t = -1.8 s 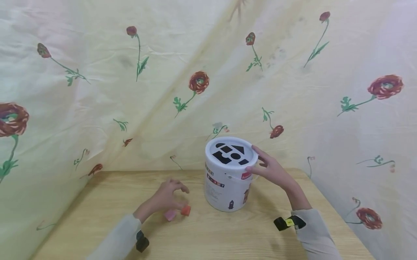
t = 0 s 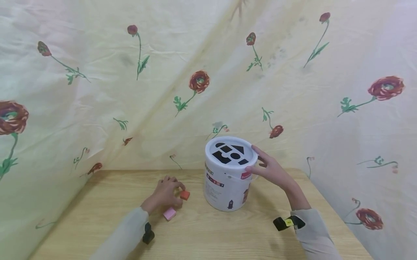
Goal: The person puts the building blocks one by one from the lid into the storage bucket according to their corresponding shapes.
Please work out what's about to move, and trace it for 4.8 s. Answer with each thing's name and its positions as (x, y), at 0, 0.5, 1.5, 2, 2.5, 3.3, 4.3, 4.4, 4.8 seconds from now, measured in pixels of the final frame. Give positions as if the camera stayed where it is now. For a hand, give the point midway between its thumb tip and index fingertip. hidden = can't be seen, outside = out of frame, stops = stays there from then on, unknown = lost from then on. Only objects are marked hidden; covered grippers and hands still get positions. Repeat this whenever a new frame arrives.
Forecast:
orange cube block: (185, 195) (183, 197) (211, 141) (223, 142) (226, 146) hidden hidden hidden hidden
left hand: (190, 197) (187, 199) (215, 144) (227, 144) (230, 148) (203, 154) (177, 217) stops

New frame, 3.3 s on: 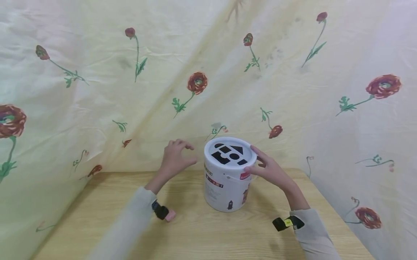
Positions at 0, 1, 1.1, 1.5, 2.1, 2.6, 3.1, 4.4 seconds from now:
pink block: (171, 215) (169, 215) (169, 216) (170, 215) (175, 206) (179, 168) (202, 143) (216, 142)
left hand: (202, 155) (177, 218) (176, 219) (178, 218) (184, 207) (189, 169) (212, 144) (227, 140)

